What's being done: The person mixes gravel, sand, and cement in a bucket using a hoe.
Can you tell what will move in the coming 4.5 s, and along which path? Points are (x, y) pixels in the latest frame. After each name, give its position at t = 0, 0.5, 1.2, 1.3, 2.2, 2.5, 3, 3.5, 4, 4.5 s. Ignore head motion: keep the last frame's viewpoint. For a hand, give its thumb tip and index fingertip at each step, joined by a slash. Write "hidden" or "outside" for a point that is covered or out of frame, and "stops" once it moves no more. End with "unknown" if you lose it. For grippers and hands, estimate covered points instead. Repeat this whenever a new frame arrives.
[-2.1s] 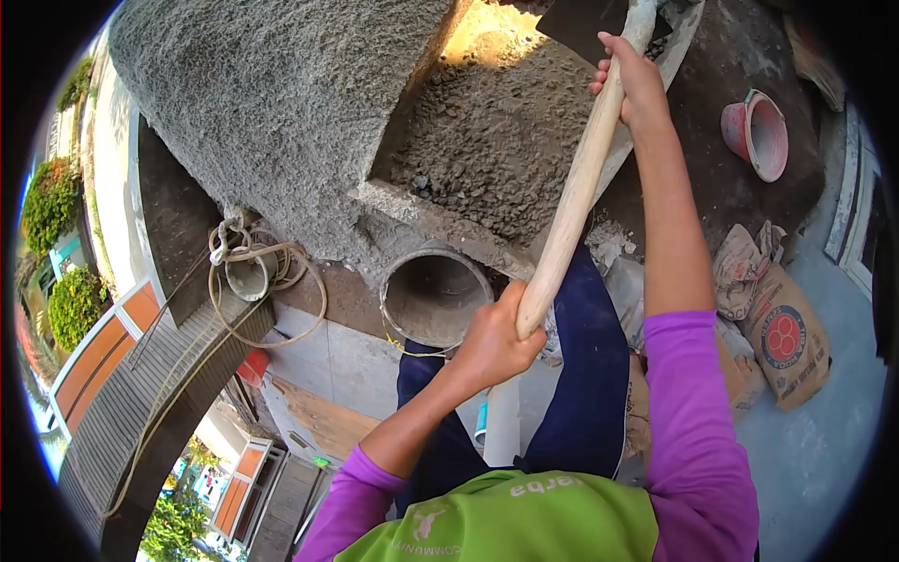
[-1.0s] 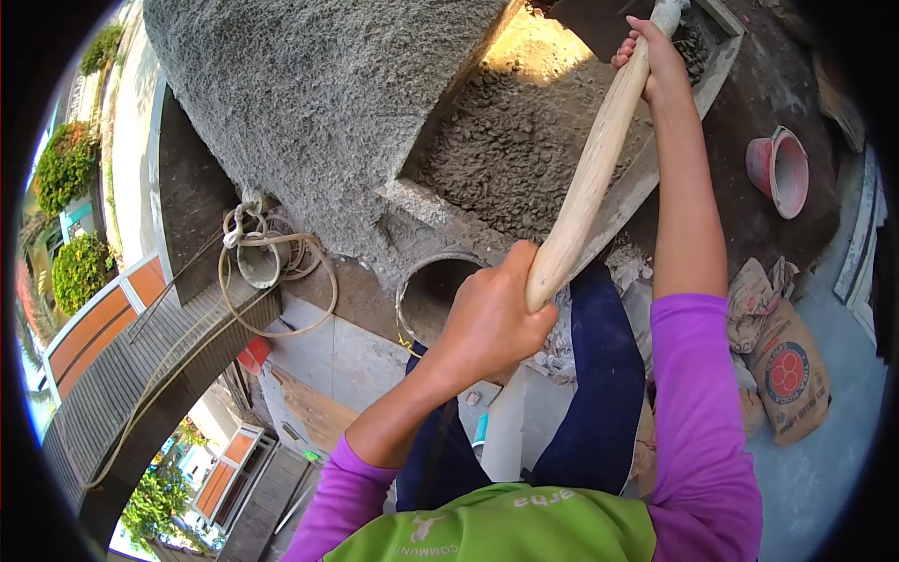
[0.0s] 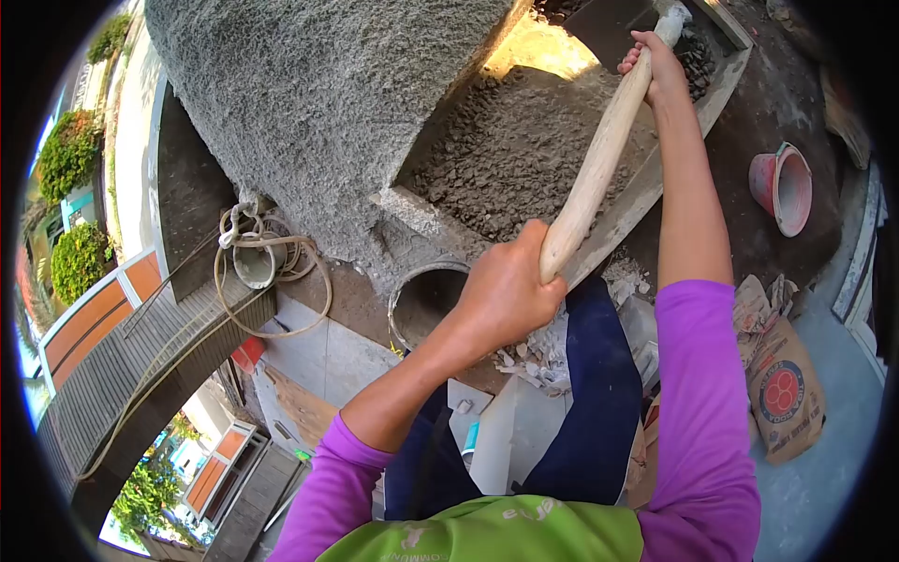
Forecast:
hoe with wooden handle: (621, 115) (508, 237) (486, 189) (474, 225) (600, 200) (518, 246) (562, 140) (582, 216) (477, 237) (545, 181)
left hand: (554, 275)/(539, 251) (511, 407)/(492, 392) (457, 337)/(446, 319) (472, 383)/(460, 369) (551, 347)/(542, 329) (405, 376)/(402, 358) (428, 370)/(428, 350) (530, 350)/(524, 333) (345, 409)/(345, 391) (509, 342)/(499, 325)
right hand: (631, 32)/(643, 47) (497, 178)/(499, 184) (489, 122)/(492, 128) (465, 168)/(469, 173) (604, 140)/(608, 148) (558, 186)/(559, 193) (576, 63)/(579, 72) (590, 162)/(590, 169) (514, 168)/(516, 177) (546, 103)/(554, 110)

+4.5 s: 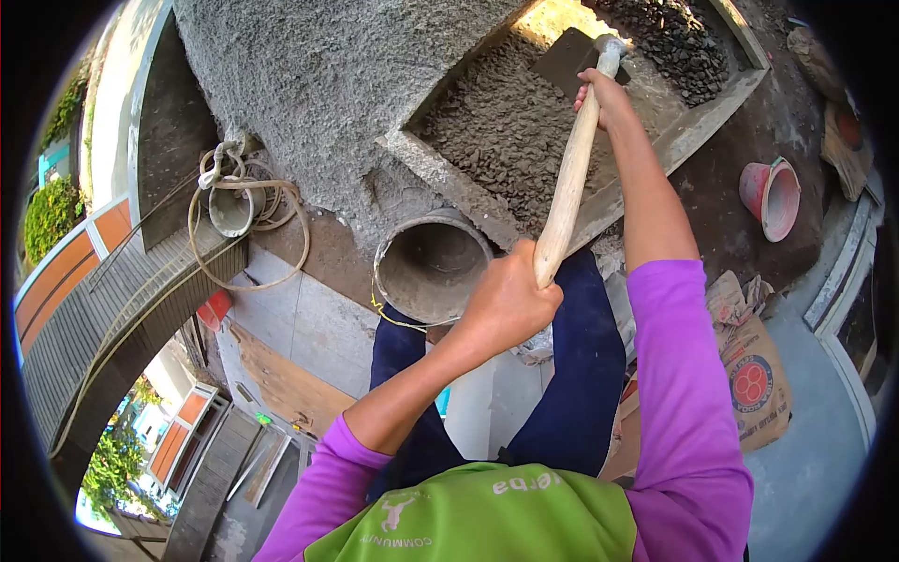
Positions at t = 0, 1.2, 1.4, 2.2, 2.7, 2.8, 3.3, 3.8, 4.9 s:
hoe with wooden handle: (580, 140) (530, 371) (415, 401) (465, 309) (539, 152) (521, 184) (600, 162) (527, 296) (658, 169)
left hand: (544, 287)/(530, 270) outside/(457, 561) (344, 546)/(346, 519) (373, 446)/(374, 425) (525, 292)/(510, 280) (506, 315)/(492, 302) (683, 286)/(650, 275) (456, 552)/(461, 493) (603, 315)/(589, 296)
right hand: (579, 73)/(584, 81) (545, 203)/(562, 218) (476, 273)/(483, 285) (520, 215)/(525, 224) (533, 94)/(541, 101) (521, 129)/(527, 134) (565, 104)/(564, 108) (532, 161)/(543, 170) (667, 91)/(674, 101)

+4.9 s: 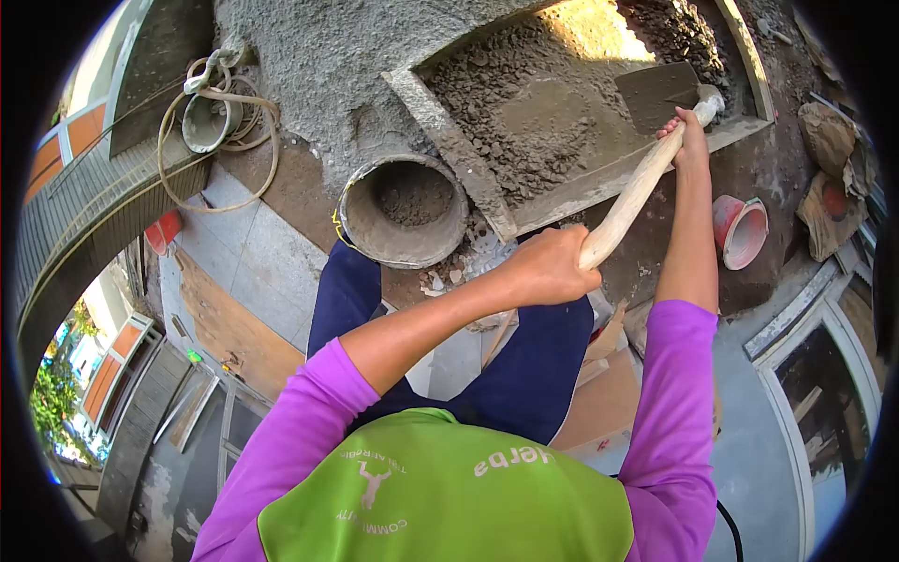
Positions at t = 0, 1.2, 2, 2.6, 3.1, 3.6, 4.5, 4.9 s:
hoe with wooden handle: (653, 166) (531, 263) (443, 242) (524, 156) (601, 152) (442, 271) (603, 176) (558, 186)
left hand: (586, 275)/(573, 257) (437, 521)/(419, 471) (313, 387)/(314, 358) (518, 265)/(506, 255) (664, 250)/(647, 259) (319, 509)/(333, 468) (469, 348)/(456, 316) (530, 297)/(515, 288)
right hand: (675, 107)/(678, 117) (559, 144)/(567, 158) (506, 170)/(508, 179) (523, 113)/(526, 119) (578, 91)/(579, 95) (515, 151)/(521, 162) (655, 105)/(658, 120) (563, 143)/(559, 147)

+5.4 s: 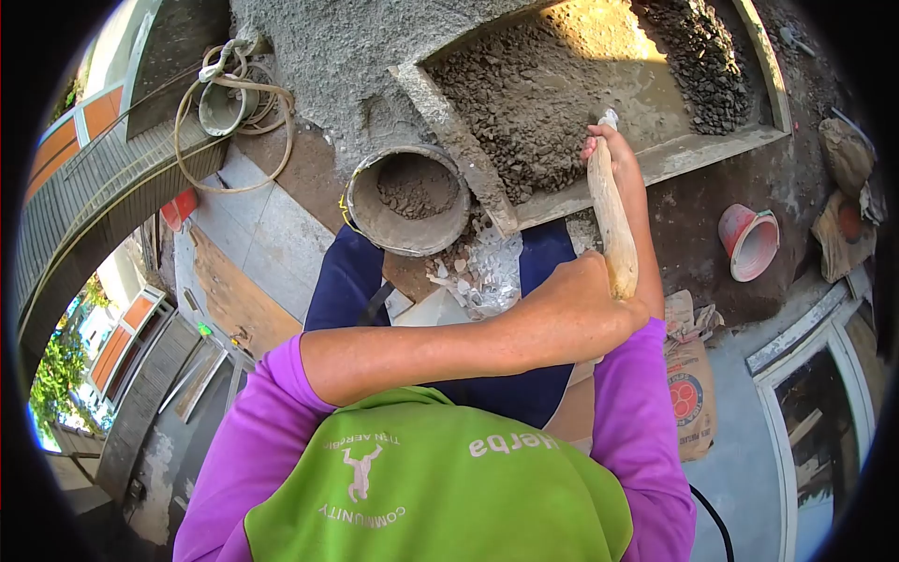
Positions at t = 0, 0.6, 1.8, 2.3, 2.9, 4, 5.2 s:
hoe with wooden handle: (604, 190) (528, 242) (588, 174) (586, 170) (566, 180) (565, 172) (565, 172)
left hand: (627, 308)/(602, 302) (298, 457)/(310, 426) (499, 317)/(491, 257) (209, 268)/(214, 266) (210, 328)/(217, 324) (188, 332)/(195, 324) (222, 379)/(229, 381)
right hand: (595, 126)/(600, 134) (502, 169)/(505, 181) (559, 202)/(549, 208) (521, 267)/(526, 274) (464, 329)/(514, 321) (369, 324)/(373, 320) (322, 225)/(328, 238)

